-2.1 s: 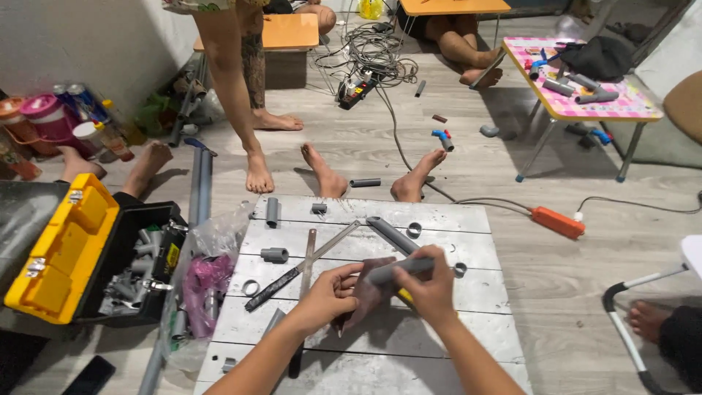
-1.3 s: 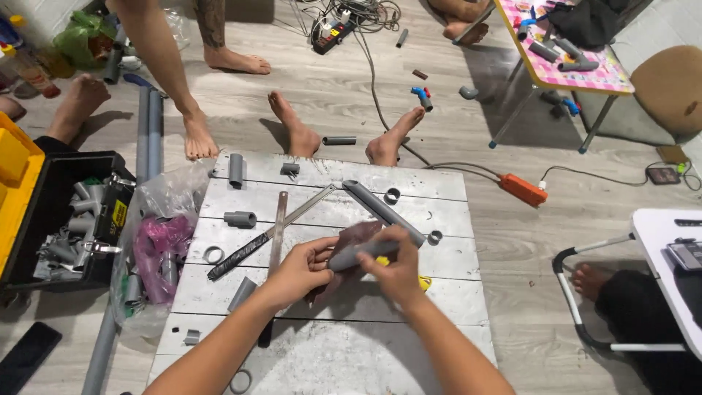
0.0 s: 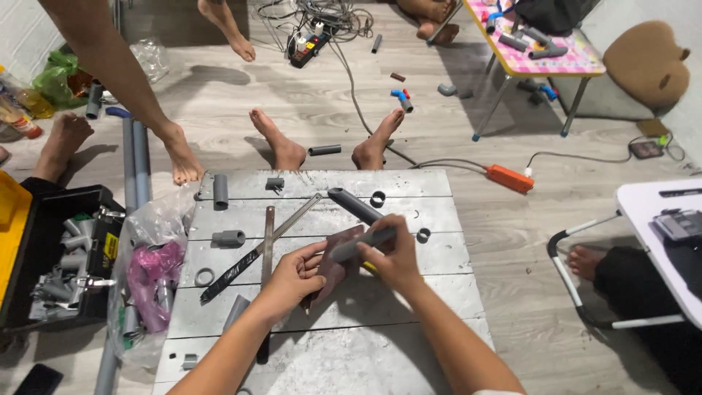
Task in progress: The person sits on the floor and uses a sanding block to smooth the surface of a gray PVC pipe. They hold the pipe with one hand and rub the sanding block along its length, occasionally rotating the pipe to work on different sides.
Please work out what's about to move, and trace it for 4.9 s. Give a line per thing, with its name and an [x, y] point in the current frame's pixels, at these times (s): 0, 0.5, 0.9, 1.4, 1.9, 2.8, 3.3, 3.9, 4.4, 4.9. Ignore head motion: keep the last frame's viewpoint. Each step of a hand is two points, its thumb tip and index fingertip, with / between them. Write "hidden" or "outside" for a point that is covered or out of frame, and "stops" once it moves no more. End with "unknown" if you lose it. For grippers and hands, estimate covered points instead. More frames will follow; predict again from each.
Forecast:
short gray PVC pipe: [363, 242] [365, 243] [353, 253] [354, 254] [360, 245] [352, 252] [351, 253] [358, 245] stops
left hand: [323, 285]/[330, 243] [326, 285]/[333, 243] [325, 287]/[336, 242] [329, 283]/[331, 243] [327, 281]/[331, 244] [325, 284]/[332, 246] [323, 286]/[331, 248] [322, 286]/[326, 244] [325, 285]/[333, 246] [332, 284]/[343, 263]
right hand: [359, 247]/[379, 229] [359, 248]/[380, 230] [349, 255]/[366, 237] [349, 256]/[369, 236] [352, 252]/[372, 235] [345, 256]/[365, 236] [345, 255]/[365, 237] [350, 252]/[370, 235] [352, 251]/[372, 233] [355, 247]/[378, 232]

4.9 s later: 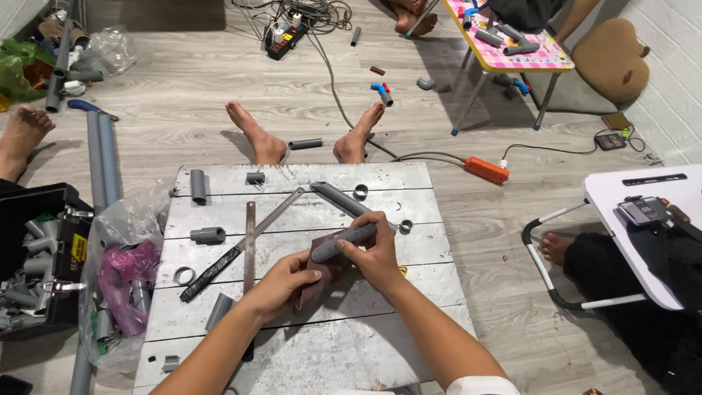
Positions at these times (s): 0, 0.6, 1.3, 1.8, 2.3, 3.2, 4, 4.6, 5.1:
short gray PVC pipe: [342, 242] [339, 248] [346, 241] [353, 236] [350, 234] [334, 249] [340, 247] [330, 256] [332, 253]
reddish-brown sandpaper block: [318, 272] [318, 271] [321, 270] [321, 270] [319, 268] [314, 274] [314, 271] [316, 253] [317, 254]
left hand: [315, 280]/[326, 259] [316, 281]/[328, 254] [314, 285]/[327, 256] [313, 285]/[328, 258] [314, 288]/[329, 254] [309, 290]/[326, 262] stops
right hand: [339, 242]/[361, 226] [338, 254]/[351, 228] [343, 247]/[359, 227] [347, 239]/[365, 221] [346, 242]/[363, 221] [330, 253]/[349, 234] [339, 249]/[355, 233] [324, 259]/[345, 235] [327, 255]/[349, 231]

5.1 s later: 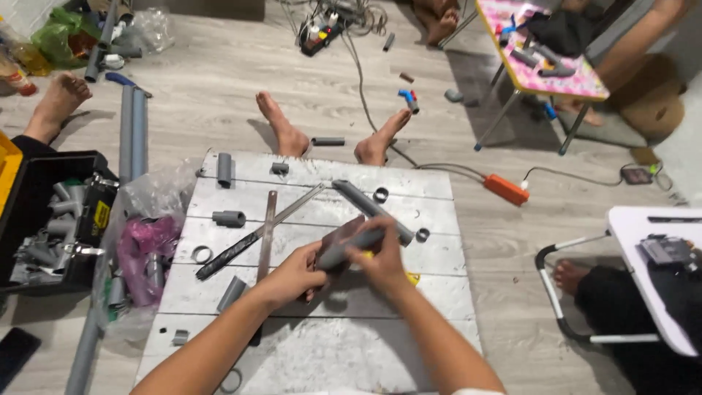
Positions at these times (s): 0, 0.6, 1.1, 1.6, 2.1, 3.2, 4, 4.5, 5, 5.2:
short gray PVC pipe: [350, 249] [361, 241] [360, 247] [362, 243] [361, 240] [355, 248] [358, 249] [379, 243] [374, 244] [368, 246]
reddish-brown sandpaper block: [335, 248] [332, 261] [332, 267] [328, 267] [331, 259] [335, 252] [333, 256] [324, 253] stops
left hand: [321, 282]/[340, 251] [322, 283]/[339, 258] [325, 283]/[342, 261] [321, 285]/[339, 257] [326, 282]/[341, 255] [326, 280]/[345, 250] [325, 284]/[343, 253] [232, 249]/[245, 231] outside outside
right hand: [345, 250]/[369, 229] [352, 244]/[378, 226] [352, 248]/[377, 230] [353, 246]/[376, 228] [354, 241]/[380, 223] [347, 250]/[374, 231] [350, 251]/[375, 231] [367, 244]/[395, 226] [372, 246]/[395, 226] [365, 248]/[388, 228]

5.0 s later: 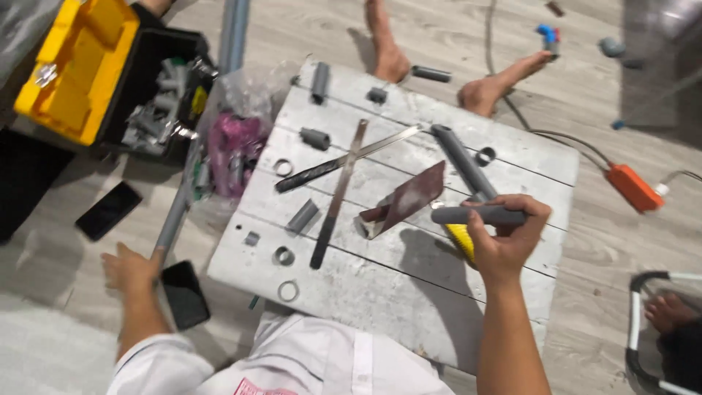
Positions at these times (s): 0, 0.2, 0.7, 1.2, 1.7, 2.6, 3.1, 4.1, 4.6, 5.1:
short gray PVC pipe: [477, 216] [469, 216] [468, 221] [460, 223] [461, 221] [459, 223] [469, 225] [478, 214] [469, 211] [479, 206]
reddish-brown sandpaper block: [406, 200] [406, 200] [406, 200] [406, 200] [406, 200] [406, 200] [406, 200] [418, 177] [420, 204] [413, 206]
black smartphone: [184, 294] [181, 290] [183, 288] [211, 286] [161, 151] [208, 266] [227, 286] [227, 286] [227, 286] hidden
left hand: [161, 249]/[118, 244] [183, 268]/[143, 274] [193, 291]/[157, 303] [218, 302]/[181, 279] [178, 167]/[127, 137] [212, 279]/[173, 264] [129, 248]/[125, 243] [409, 200]/[406, 188] [410, 213]/[425, 198] [404, 218]/[423, 198]
right hand: [473, 217]/[514, 205] [463, 217]/[505, 205] [459, 219]/[500, 210] [453, 223]/[486, 211] [452, 222]/[489, 210] [452, 220]/[485, 210] [462, 221]/[491, 211] [473, 210]/[505, 207] [465, 211]/[495, 209] [472, 207]/[501, 203]

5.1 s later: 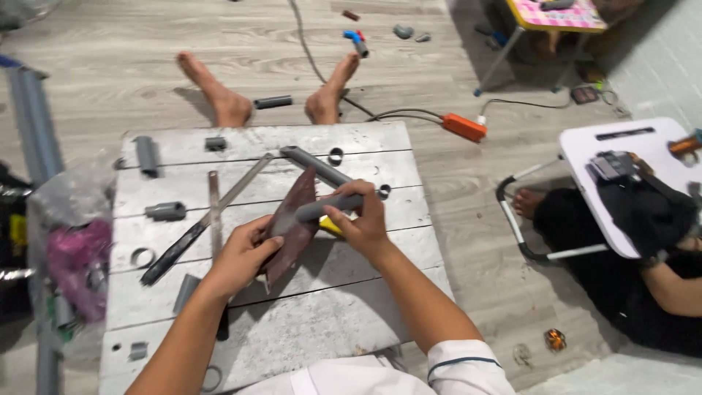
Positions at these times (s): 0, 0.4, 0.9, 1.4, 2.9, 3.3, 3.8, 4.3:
short gray PVC pipe: [329, 206] [306, 221] [307, 216] [320, 211] [326, 208] [313, 223] [323, 215] [322, 215]
left hand: [278, 245]/[289, 218] [276, 243]/[288, 220] [277, 245]/[288, 220] [283, 248]/[291, 222] [282, 256]/[293, 225] [284, 258]/[294, 225] stops
right hand: [324, 209]/[345, 196] [304, 225]/[320, 207] [311, 220]/[329, 199] [317, 213]/[336, 196] [322, 209]/[338, 191] [313, 225]/[329, 203] [318, 214]/[336, 193] [319, 216]/[334, 198]

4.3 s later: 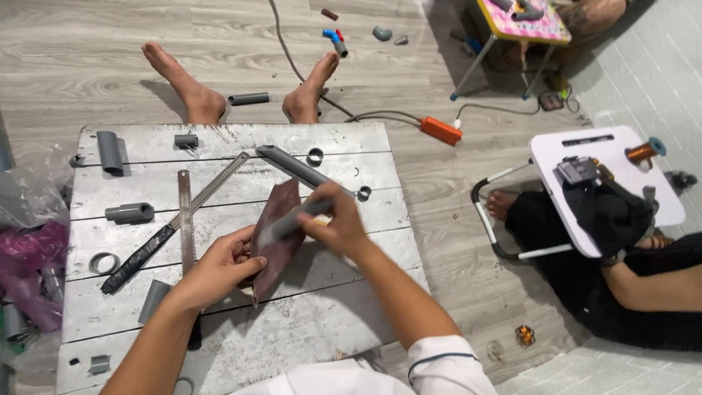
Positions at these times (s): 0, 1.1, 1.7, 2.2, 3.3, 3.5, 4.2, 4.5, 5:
short gray PVC pipe: [299, 218] [284, 234] [298, 220] [296, 219] [282, 237] [299, 216] [296, 210] [281, 229] [339, 188]
right hand: [296, 220]/[312, 201] [281, 236]/[298, 213] [294, 223]/[311, 205] [294, 221]/[311, 202] [281, 239]/[298, 218] [288, 227]/[308, 208] [293, 208]/[313, 191] [276, 232]/[297, 213] [338, 175]/[358, 171]

